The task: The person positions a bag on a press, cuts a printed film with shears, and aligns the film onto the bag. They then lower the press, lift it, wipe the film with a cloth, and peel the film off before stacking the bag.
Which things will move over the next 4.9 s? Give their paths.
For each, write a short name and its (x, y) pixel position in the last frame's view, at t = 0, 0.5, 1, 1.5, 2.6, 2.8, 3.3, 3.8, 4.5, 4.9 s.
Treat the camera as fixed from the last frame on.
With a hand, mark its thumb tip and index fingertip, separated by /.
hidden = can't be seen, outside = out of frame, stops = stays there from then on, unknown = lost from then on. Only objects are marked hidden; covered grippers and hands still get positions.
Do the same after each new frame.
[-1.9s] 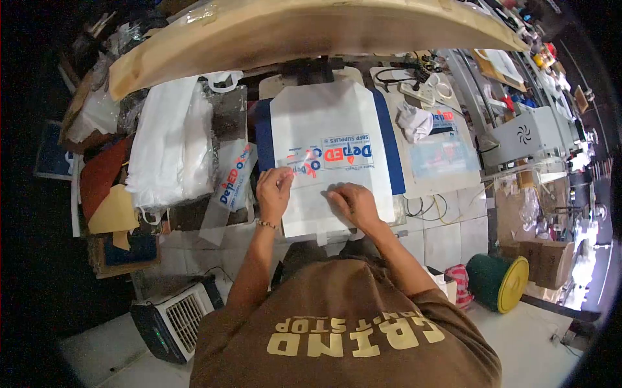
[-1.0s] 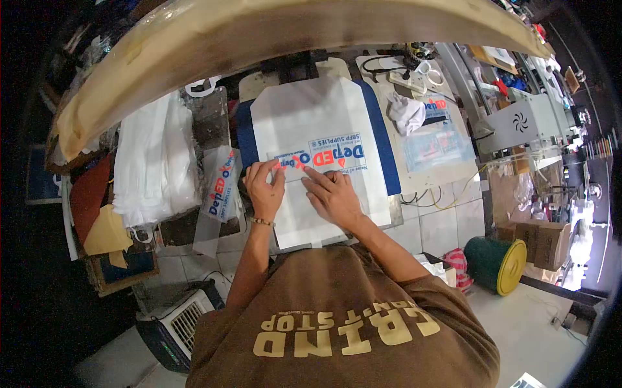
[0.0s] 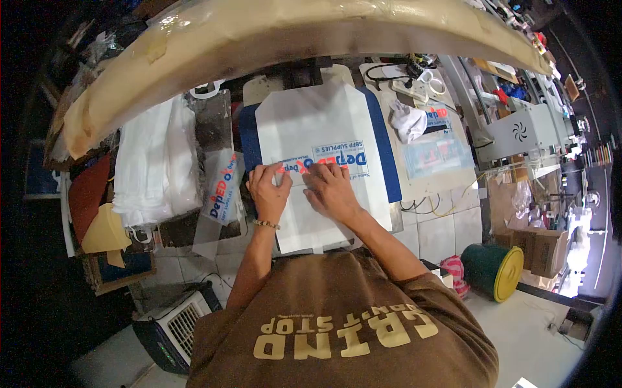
right hand: (309, 191)/(307, 174) (308, 183)/(307, 168) (308, 173)/(308, 164) (311, 175)/(310, 161) (311, 176)/(302, 163) (312, 177)/(302, 163) (311, 176)/(303, 163) (312, 176)/(302, 162) (316, 180)/(308, 170) (317, 181)/(310, 170)

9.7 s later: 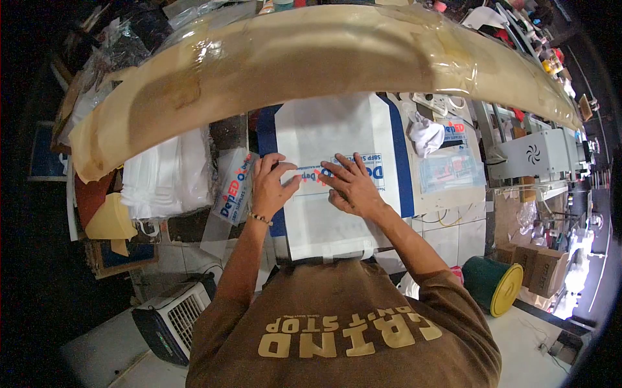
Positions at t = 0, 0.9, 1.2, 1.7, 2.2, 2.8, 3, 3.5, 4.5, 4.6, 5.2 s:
left hand: (296, 176)/(293, 165) (296, 176)/(295, 165) (301, 181)/(299, 170) (305, 187)/(299, 171) (303, 188)/(299, 169) (302, 189)/(299, 170) (302, 190)/(299, 170) (293, 189)/(298, 171) (297, 189)/(300, 177) (301, 191)/(305, 178) (319, 199)/(314, 178)

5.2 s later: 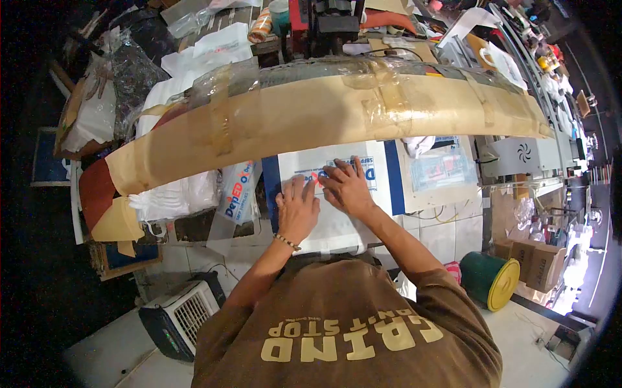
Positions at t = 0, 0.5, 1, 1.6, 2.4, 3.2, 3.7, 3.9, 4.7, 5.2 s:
left hand: (316, 199)/(311, 180) (318, 196)/(315, 179) (297, 182)/(293, 172) (295, 182)/(292, 170) (295, 182)/(292, 170) (296, 186)/(294, 173) (297, 189)/(294, 175) (297, 188)/(294, 174) (298, 188)/(302, 175) (305, 189)/(314, 181)
right hand: (327, 189)/(322, 176) (329, 191)/(323, 178) (322, 187)/(322, 177) (322, 187)/(315, 173) (322, 186)/(315, 173) (321, 188)/(318, 172) (328, 188)/(330, 165) stops

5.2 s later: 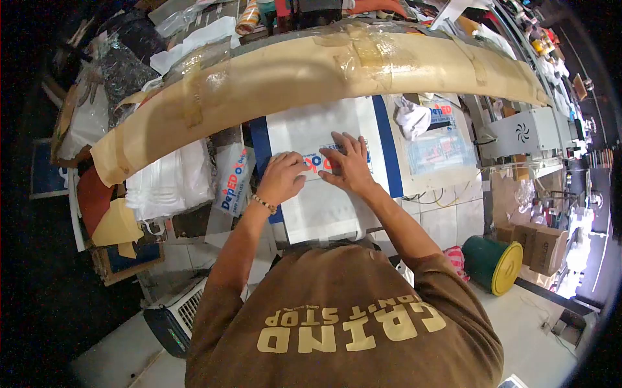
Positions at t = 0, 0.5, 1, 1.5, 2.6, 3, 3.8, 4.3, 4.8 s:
heat press upper platen with lever handle: (315, 68) (315, 68) (315, 68) (317, 42) (316, 55) (312, 62) (322, 79) hidden hidden

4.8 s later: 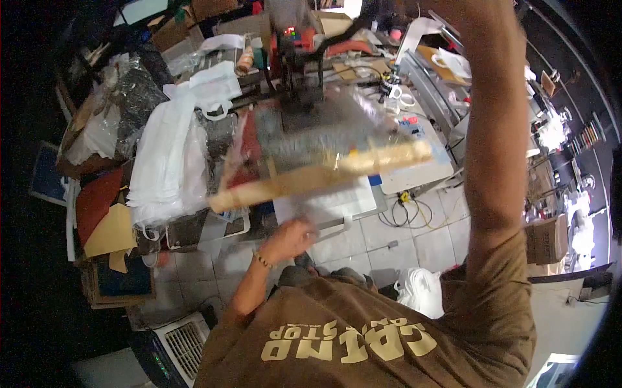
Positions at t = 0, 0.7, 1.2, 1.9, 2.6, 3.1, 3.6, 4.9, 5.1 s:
heat press upper platen with lever handle: hidden (311, 162) (309, 166) (309, 166) (310, 162) (308, 136) (304, 93) (304, 74) (300, 63)

